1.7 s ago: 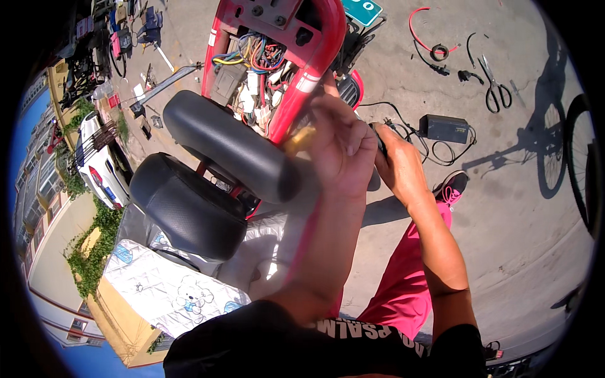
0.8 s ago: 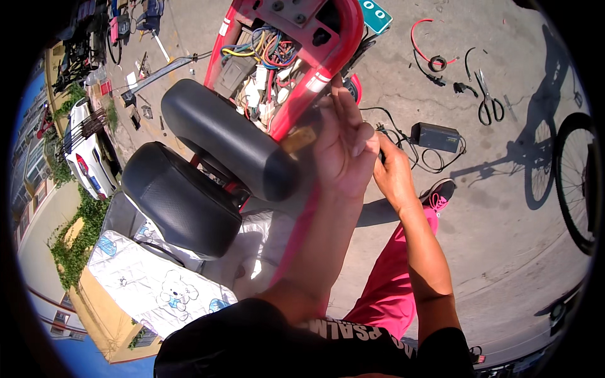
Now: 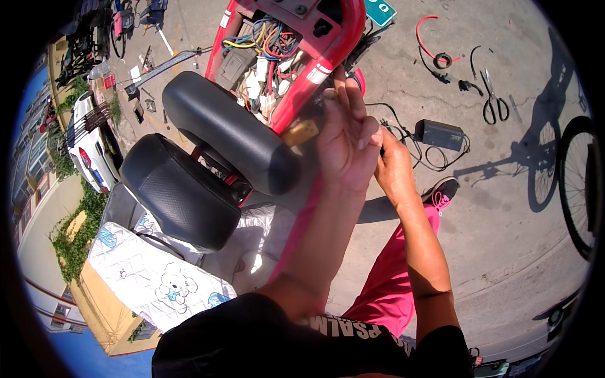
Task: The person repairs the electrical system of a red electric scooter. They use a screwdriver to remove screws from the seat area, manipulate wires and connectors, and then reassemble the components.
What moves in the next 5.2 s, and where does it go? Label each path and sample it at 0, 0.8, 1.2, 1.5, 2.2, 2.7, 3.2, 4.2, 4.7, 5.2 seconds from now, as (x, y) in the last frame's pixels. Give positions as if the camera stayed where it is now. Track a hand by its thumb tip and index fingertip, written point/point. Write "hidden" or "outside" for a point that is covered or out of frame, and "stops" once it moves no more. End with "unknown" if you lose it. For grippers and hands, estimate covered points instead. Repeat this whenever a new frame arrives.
black-handled screwdriver: (381, 151) (360, 118) (359, 115) (352, 112) (362, 120) (381, 128) (389, 130) (392, 138) (367, 122) (364, 122)
left hand: (324, 100)/(330, 90) (299, 61)/(296, 60) (298, 57)/(292, 61) (286, 53)/(284, 62) (298, 54)/(294, 61) (297, 80)/(297, 80) (293, 60)/(298, 65) (296, 72)/(304, 78) (311, 65)/(309, 66) (260, 81)/(277, 73)
right hand: (365, 145)/(370, 125) (365, 137)/(372, 123) (362, 137)/(368, 131) (357, 129)/(363, 122) (366, 137)/(368, 131) (382, 149)/(387, 147) (389, 155)/(395, 153) (388, 158)/(392, 151) (372, 147)/(377, 135) (369, 140)/(373, 136)

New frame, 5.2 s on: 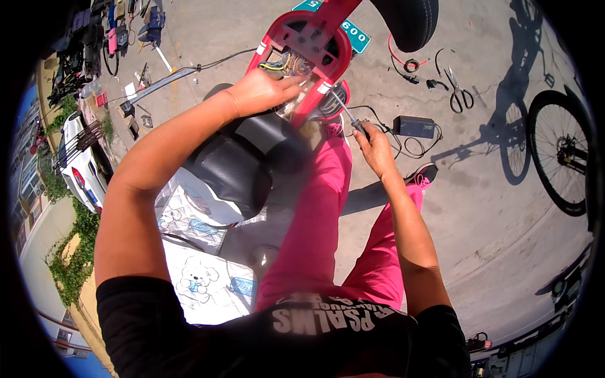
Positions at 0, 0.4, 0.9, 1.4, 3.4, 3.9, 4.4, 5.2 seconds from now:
black-handled screwdriver: (352, 118) (355, 117) (358, 118) (361, 119) (335, 113) (336, 110) (347, 110) (363, 118)
left hand: (281, 91)/(292, 86) (288, 96)/(298, 90) (284, 82)/(297, 75) (289, 83)/(300, 77) (280, 72)/(283, 73) (280, 62)/(285, 65) (303, 73)/(309, 74) (305, 99)/(311, 94)
right hand: (356, 130)/(359, 127) (360, 134)/(363, 130) (362, 133)/(365, 129) (363, 132)/(368, 132) (338, 128)/(344, 126) (337, 125)/(343, 121) (353, 124)/(354, 117) (366, 129)/(362, 128)

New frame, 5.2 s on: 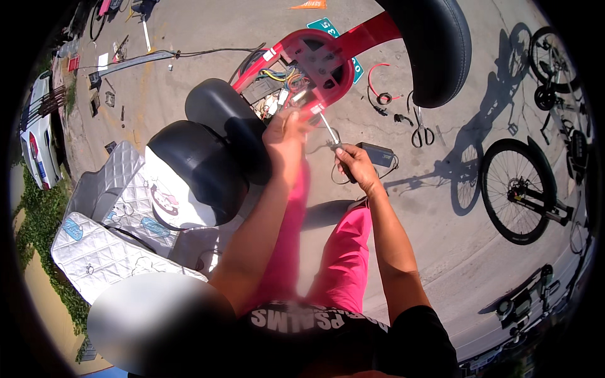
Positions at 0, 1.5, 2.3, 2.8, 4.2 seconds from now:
black-handled screwdriver: (336, 142) (359, 147) (356, 149) (349, 145) (410, 267)
left hand: (294, 114)/(300, 112) (335, 146)/(339, 138) (306, 116)/(307, 112) (303, 109)/(302, 105) (258, 222)/(259, 224)
right hand: (338, 152)/(333, 150) (356, 157)/(358, 152) (355, 157)/(357, 156) (350, 155)/(356, 158) (403, 274)/(404, 274)

